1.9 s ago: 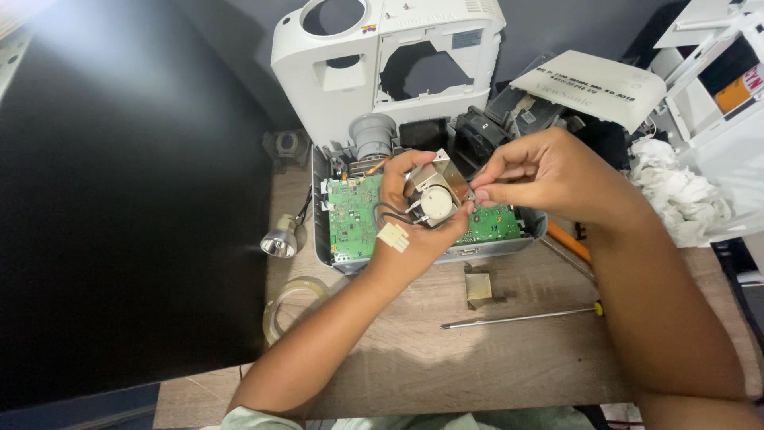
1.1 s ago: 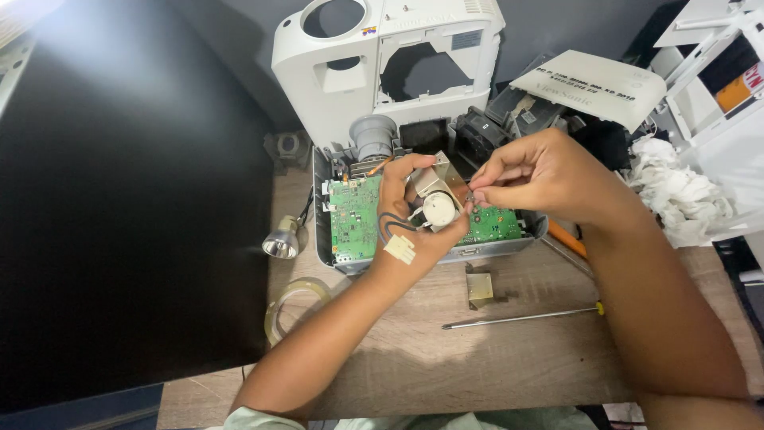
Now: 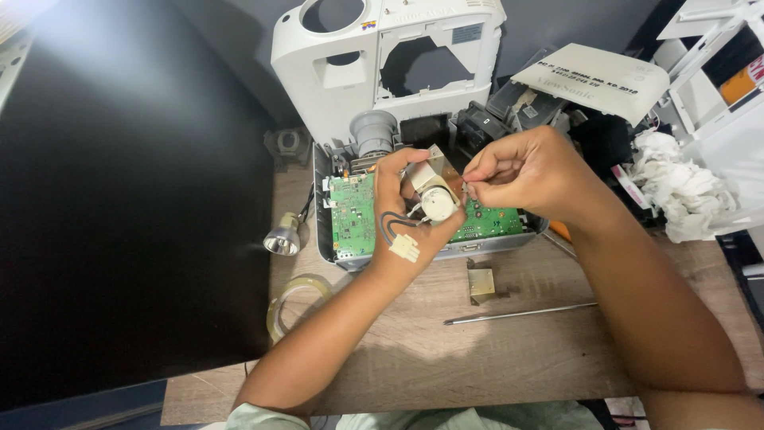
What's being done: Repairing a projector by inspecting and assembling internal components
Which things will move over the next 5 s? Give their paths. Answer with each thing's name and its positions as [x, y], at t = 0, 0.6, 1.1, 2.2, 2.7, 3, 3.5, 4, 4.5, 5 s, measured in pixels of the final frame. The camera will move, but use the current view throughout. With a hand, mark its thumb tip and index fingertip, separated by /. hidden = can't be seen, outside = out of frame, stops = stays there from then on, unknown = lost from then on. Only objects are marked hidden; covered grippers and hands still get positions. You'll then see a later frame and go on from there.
projector lamp assembly with metal bracket and wired connector: [432, 188] [431, 189] [430, 192] [425, 189] [433, 191] [437, 192] [434, 192] [414, 181] [460, 170] [490, 183]
left hand: [456, 201]/[422, 156] [455, 198]/[420, 156] [451, 197]/[416, 162] [440, 200]/[409, 160] [451, 201]/[420, 163] [455, 202]/[427, 165] [453, 206]/[426, 164] [448, 190]/[391, 153] [395, 181]/[428, 163] [453, 194]/[463, 165]
right hand: [473, 194]/[469, 183] [471, 193]/[468, 182] [471, 192]/[463, 178] [462, 190]/[454, 181] [472, 190]/[460, 177] [472, 193]/[462, 181] [470, 195]/[463, 184] [451, 175]/[445, 169] [490, 140]/[481, 147] [507, 145]/[493, 151]

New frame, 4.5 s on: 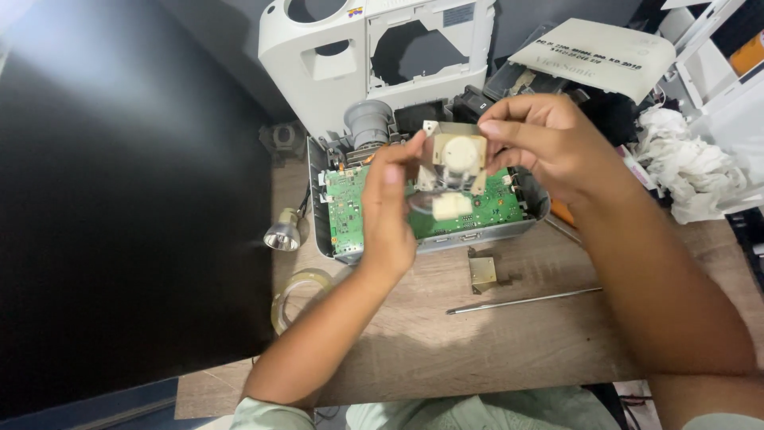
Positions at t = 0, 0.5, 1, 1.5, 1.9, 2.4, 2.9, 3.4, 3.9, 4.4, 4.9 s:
projector lamp assembly with metal bracket and wired connector: [455, 158] [486, 170] [488, 168] [472, 177] [474, 190] [478, 200] [478, 203] [474, 203] stops
left hand: [387, 173]/[421, 152] [448, 183]/[458, 153] [451, 185]/[453, 174] [416, 176]/[466, 158] [430, 181]/[486, 164] [428, 187]/[488, 176] [421, 186]/[481, 172] [415, 185]/[488, 179] [415, 184]/[486, 179] [419, 183]/[480, 171] [430, 182]/[488, 174]
right hand: [486, 124]/[477, 132] [503, 130]/[489, 136] [505, 133]/[495, 141] [488, 146]/[482, 154] [485, 139]/[472, 128] [485, 231]/[449, 178] [486, 239]/[441, 182] [469, 246]/[441, 182] [467, 242]/[441, 179] [465, 239]/[443, 177] [485, 245]/[442, 184]

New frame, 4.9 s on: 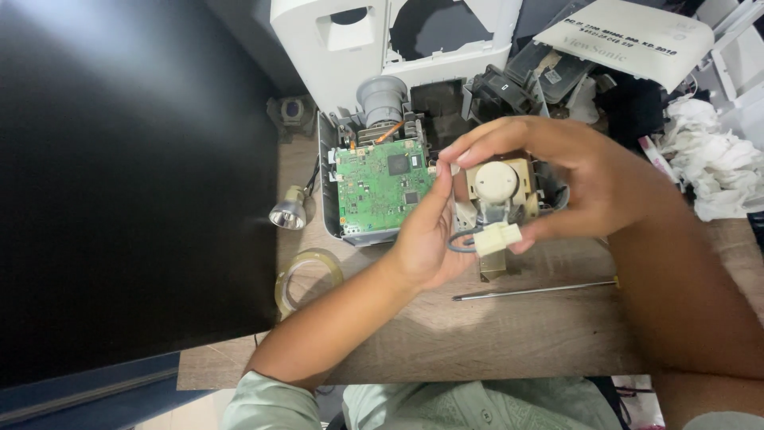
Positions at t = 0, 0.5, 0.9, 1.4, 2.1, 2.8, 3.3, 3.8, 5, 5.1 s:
projector lamp assembly with metal bracket and wired connector: [492, 190] [500, 188] [490, 181] [492, 185] [499, 206] [509, 203] [500, 188] [498, 184] [503, 179] [503, 179]
left hand: [448, 164]/[510, 159] [436, 163]/[512, 167] [430, 164]/[505, 163] [435, 166]/[510, 170] [457, 189]/[530, 199] [452, 184]/[530, 189] [451, 191]/[507, 170] [454, 188]/[497, 155] [471, 188]/[500, 156] [470, 197]/[496, 157]
right hand: [509, 233]/[466, 166] [521, 230]/[480, 155] [501, 230]/[469, 139] [501, 222]/[475, 144] [528, 232]/[480, 172] [548, 193]/[505, 168] [522, 216]/[480, 149] [522, 225]/[482, 145] [530, 212]/[480, 154] [532, 216]/[483, 153]

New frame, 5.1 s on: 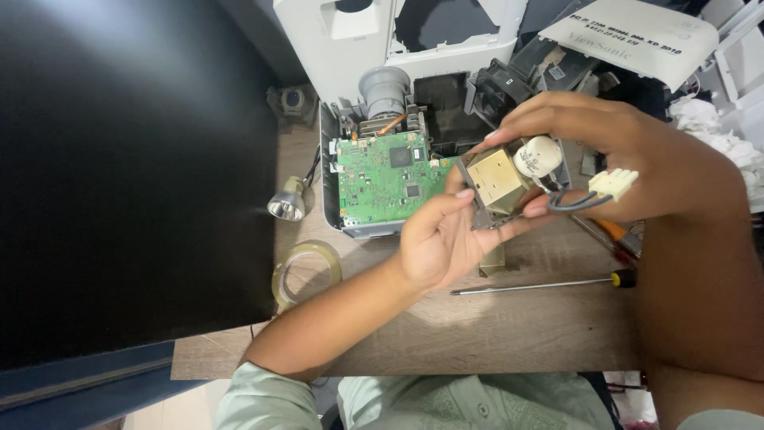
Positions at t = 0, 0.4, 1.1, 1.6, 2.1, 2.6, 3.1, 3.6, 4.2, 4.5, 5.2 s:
projector lamp assembly with metal bracket and wired connector: [511, 176] [515, 185] [518, 201] [517, 202] [515, 203] [511, 192] [487, 166] [488, 167] [484, 162] [479, 158] [493, 171]
left hand: [476, 193]/[503, 153] [484, 204]/[500, 153] [480, 201]/[506, 154] [476, 199]/[505, 155] [486, 208]/[504, 160] [483, 211]/[506, 153] [463, 191]/[468, 130] [465, 188]/[471, 130] [446, 175]/[470, 130] [447, 177]/[459, 129] [450, 180]/[471, 141]
right hand: [540, 213]/[492, 149] [544, 213]/[498, 157] [548, 242]/[508, 165] [545, 237]/[507, 164] [546, 238]/[502, 164] [552, 237]/[542, 140] [532, 211]/[551, 161] [531, 201]/[547, 155] [531, 209]/[540, 151] [525, 223]/[608, 179] [518, 219]/[498, 200]

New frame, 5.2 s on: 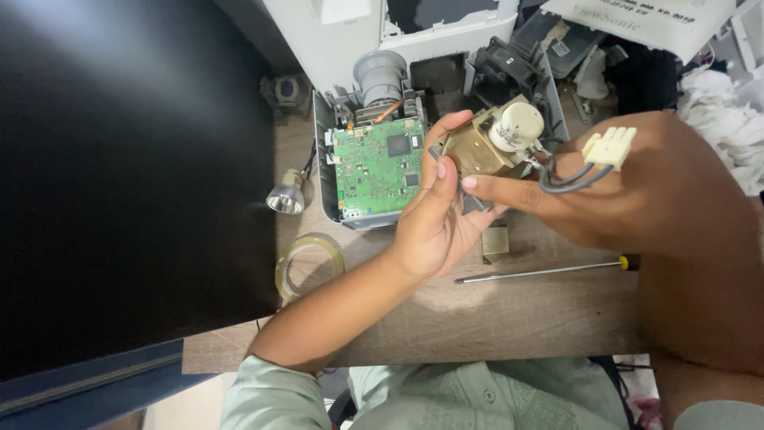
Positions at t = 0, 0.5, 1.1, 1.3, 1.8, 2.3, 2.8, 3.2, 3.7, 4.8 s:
projector lamp assembly with metal bracket and wired connector: [488, 149] [496, 150] [501, 178] [497, 179] [487, 165] stops
left hand: [444, 160]/[466, 118] [449, 161]/[471, 116] [456, 168]/[497, 128] [440, 157]/[501, 140] [435, 160]/[482, 115] [435, 138]/[502, 128] [438, 135]/[504, 126] [436, 136]/[506, 128] [437, 137]/[509, 134] [460, 209]/[504, 132]
right hand: [515, 198]/[493, 180] [521, 204]/[484, 181] [538, 237]/[503, 124] [521, 227]/[479, 143] [476, 212]/[513, 125] [539, 193]/[497, 124] [532, 184]/[506, 136] [529, 183]/[497, 133] [531, 181]/[500, 131] [526, 196]/[505, 136]

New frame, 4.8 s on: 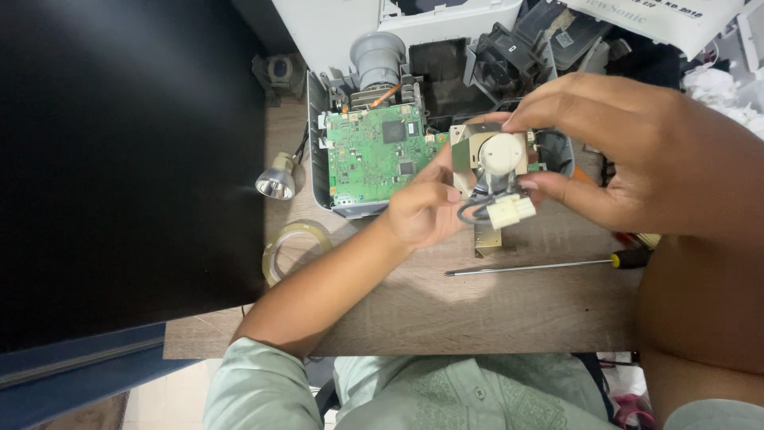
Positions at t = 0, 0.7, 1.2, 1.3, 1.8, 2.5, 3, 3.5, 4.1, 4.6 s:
projector lamp assembly with metal bracket and wired connector: [492, 160] [490, 178] [491, 186] [489, 187] [489, 196] [488, 195] [489, 195] [491, 223] [482, 197] [478, 186]
left hand: [459, 200]/[508, 123] [456, 198]/[501, 132] [476, 196]/[504, 137] [475, 198]/[507, 140] [470, 212]/[512, 152] [468, 211]/[508, 150] [471, 215]/[504, 152] [484, 263]/[502, 185] [489, 242]/[487, 150] [500, 228]/[475, 143]
right hand: [529, 189]/[512, 126] [528, 214]/[510, 158] [529, 224]/[509, 164] [542, 215]/[520, 150] [543, 159]/[534, 152] [538, 163]/[526, 155] [529, 169]/[539, 165] [533, 197]/[529, 159] [512, 161]/[520, 125] [492, 149]/[500, 120]

